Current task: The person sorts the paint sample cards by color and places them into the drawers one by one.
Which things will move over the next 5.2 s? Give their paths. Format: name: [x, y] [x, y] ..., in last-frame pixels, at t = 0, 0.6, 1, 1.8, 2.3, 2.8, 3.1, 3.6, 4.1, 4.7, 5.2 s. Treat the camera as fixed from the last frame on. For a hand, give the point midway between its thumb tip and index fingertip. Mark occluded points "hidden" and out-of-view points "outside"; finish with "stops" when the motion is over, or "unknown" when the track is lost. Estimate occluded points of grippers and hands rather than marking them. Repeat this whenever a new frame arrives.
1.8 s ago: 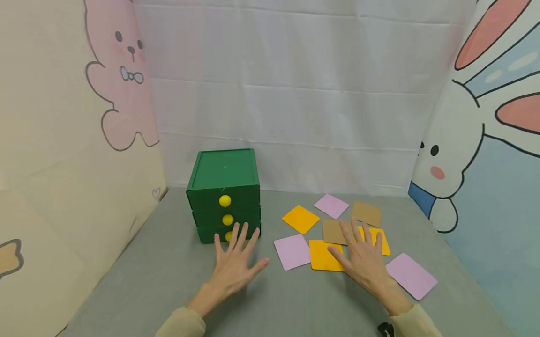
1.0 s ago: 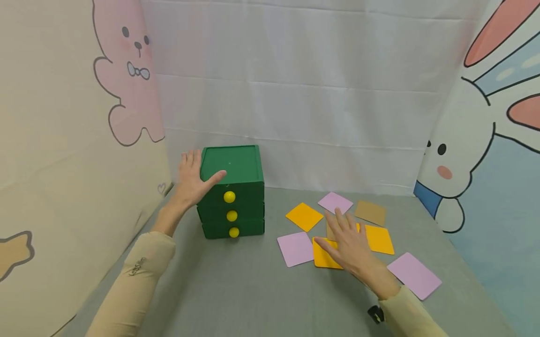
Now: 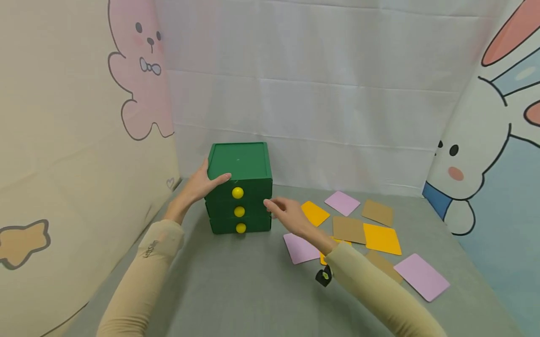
green top drawer with yellow knob: [238, 190] [238, 190] [237, 191] [237, 195] [237, 198] [237, 201] [237, 204] [237, 210] stops
right hand: [264, 205] [235, 195] [230, 195] [230, 203] [230, 209] [229, 216] [229, 222] [228, 232] [228, 241] [279, 246] [293, 243]

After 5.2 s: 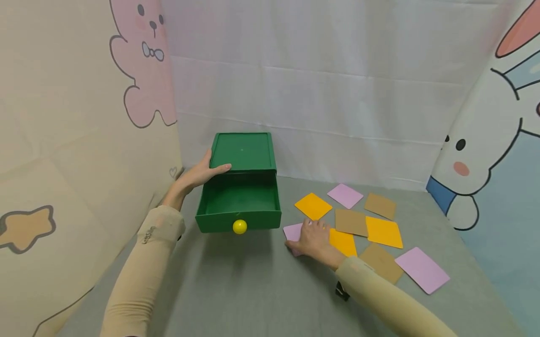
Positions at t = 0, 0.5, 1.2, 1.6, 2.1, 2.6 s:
pink paint sample card: [300, 237] [294, 231] [300, 186] [279, 178] [247, 186] [236, 188]
right hand: [296, 235] [290, 228] [296, 182] [277, 175] [246, 183] [236, 187]

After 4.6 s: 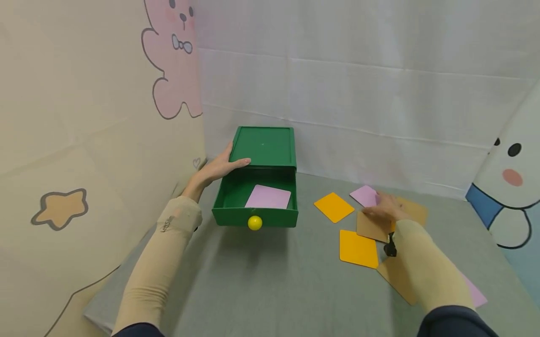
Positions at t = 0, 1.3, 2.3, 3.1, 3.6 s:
pink paint sample card: [365, 197] [357, 180] [317, 170] [275, 180] [266, 198]
right hand: [368, 201] [359, 185] [324, 175] [284, 183] [282, 183]

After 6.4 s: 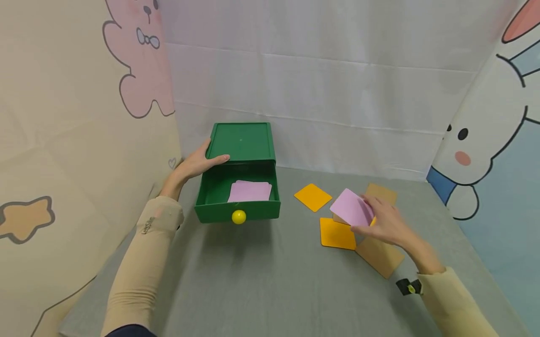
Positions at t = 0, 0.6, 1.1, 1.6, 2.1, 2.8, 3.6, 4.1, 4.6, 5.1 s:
pink paint sample card: [352, 210] [315, 187] [281, 172] [255, 173] [246, 189] stops
right hand: [354, 212] [318, 190] [285, 177] [258, 176] [251, 178] [249, 230] [231, 223] [229, 220] [230, 212] [231, 205]

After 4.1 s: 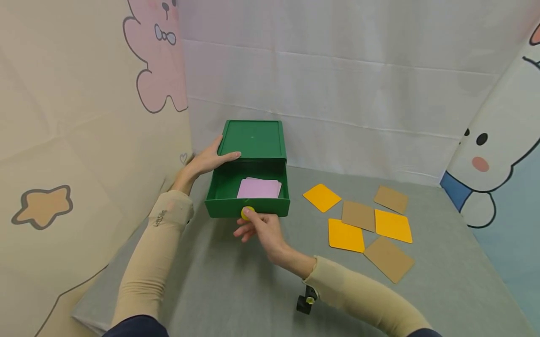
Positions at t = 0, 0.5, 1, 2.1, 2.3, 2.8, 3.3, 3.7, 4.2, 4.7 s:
green top drawer with yellow knob: [248, 193] [249, 189] [250, 184] [251, 174] [252, 172] stops
right hand: [239, 216] [240, 209] [241, 202] [243, 181] [243, 178] [243, 176] [245, 196] [244, 192] [243, 197] [243, 206]

